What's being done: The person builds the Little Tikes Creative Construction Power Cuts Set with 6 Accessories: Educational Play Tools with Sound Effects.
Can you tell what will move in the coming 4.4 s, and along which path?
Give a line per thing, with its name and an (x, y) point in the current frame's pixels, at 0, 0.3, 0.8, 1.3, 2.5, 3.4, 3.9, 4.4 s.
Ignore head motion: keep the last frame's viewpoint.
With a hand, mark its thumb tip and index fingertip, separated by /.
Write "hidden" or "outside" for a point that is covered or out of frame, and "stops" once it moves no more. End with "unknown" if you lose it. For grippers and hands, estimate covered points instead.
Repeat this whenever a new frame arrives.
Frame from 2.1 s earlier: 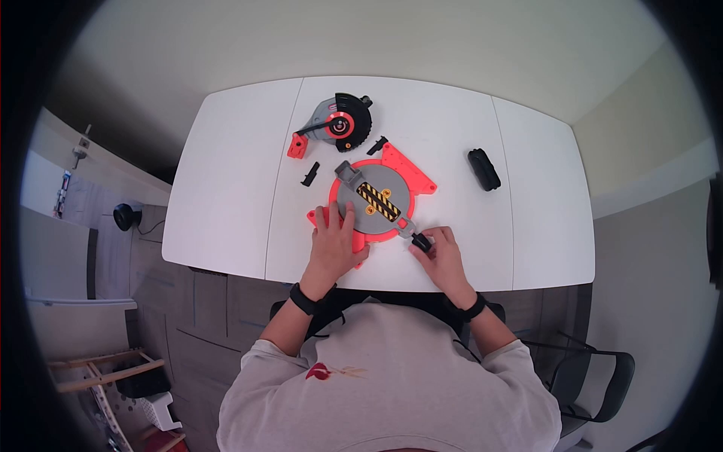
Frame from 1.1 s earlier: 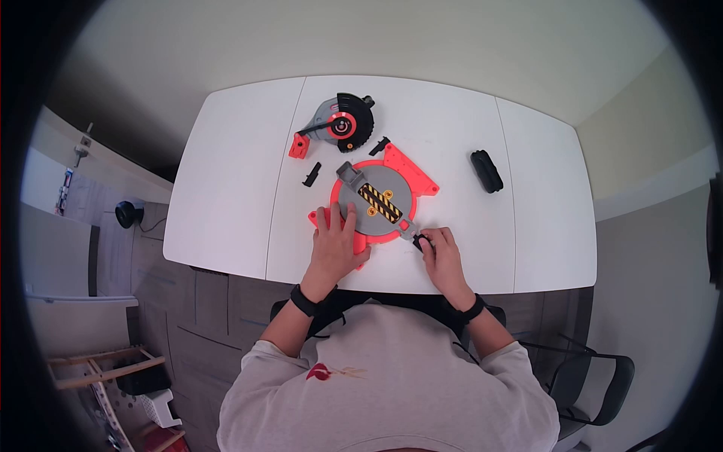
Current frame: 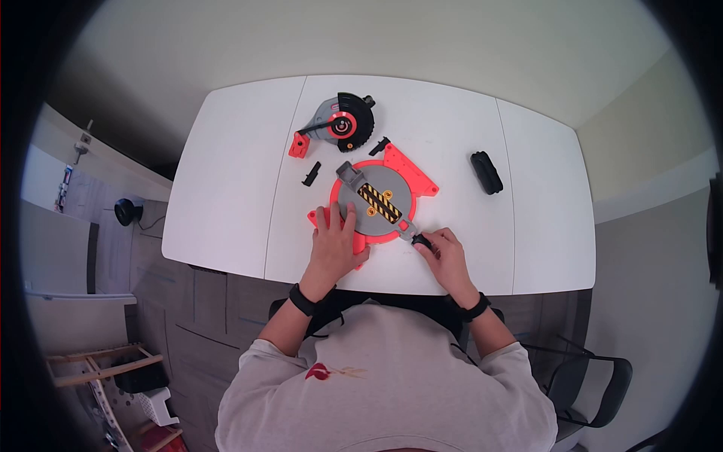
black, gray and orange toy saw head: (340, 123) (340, 123) (340, 123) (340, 123) (340, 123) (371, 104) (371, 146) (379, 169)
left hand: (364, 249)/(350, 205) (363, 249)/(350, 205) (363, 248)/(350, 206) (364, 249)/(349, 207) (321, 214)/(320, 174) (343, 132)/(335, 116) (353, 165)/(353, 143) (356, 180)/(357, 156)
right hand: (418, 246)/(425, 236) (417, 245)/(424, 236) (417, 250)/(425, 237) (417, 248)/(426, 240) (401, 167)/(408, 153) (400, 112)/(405, 82) (388, 173)/(398, 141) (388, 201)/(401, 175)

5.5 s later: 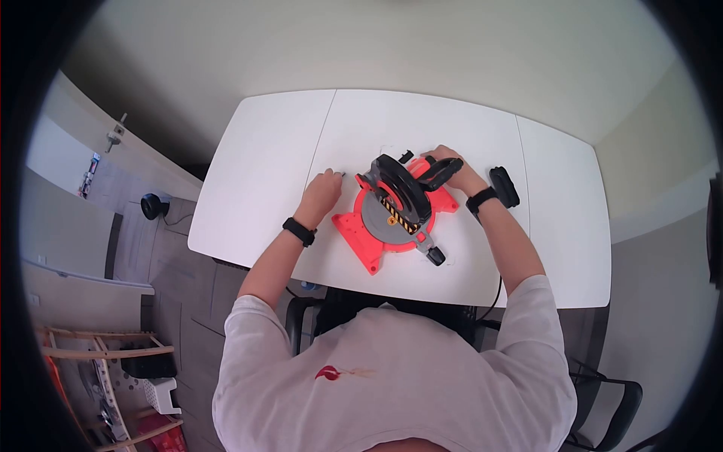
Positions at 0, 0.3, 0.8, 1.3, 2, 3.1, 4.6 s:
small black fence piece: (338, 180) (337, 195) (340, 223) (348, 215) (356, 210) stops
small black fence piece: (404, 158) (404, 158) (406, 154) (394, 145) (390, 139) (433, 162) (427, 159)
left hand: (335, 186)/(333, 183) (335, 200)/(338, 194) (336, 229)/(339, 221) (342, 222)/(345, 214) (348, 214)/(351, 210) (346, 215)/(352, 208) (355, 215)/(356, 214)
right hand: (429, 166)/(423, 160) (412, 157)/(416, 153) (402, 162)/(413, 152) (405, 162)/(409, 157) (396, 143)/(389, 133) (447, 178)/(441, 168) (425, 170)/(423, 169)

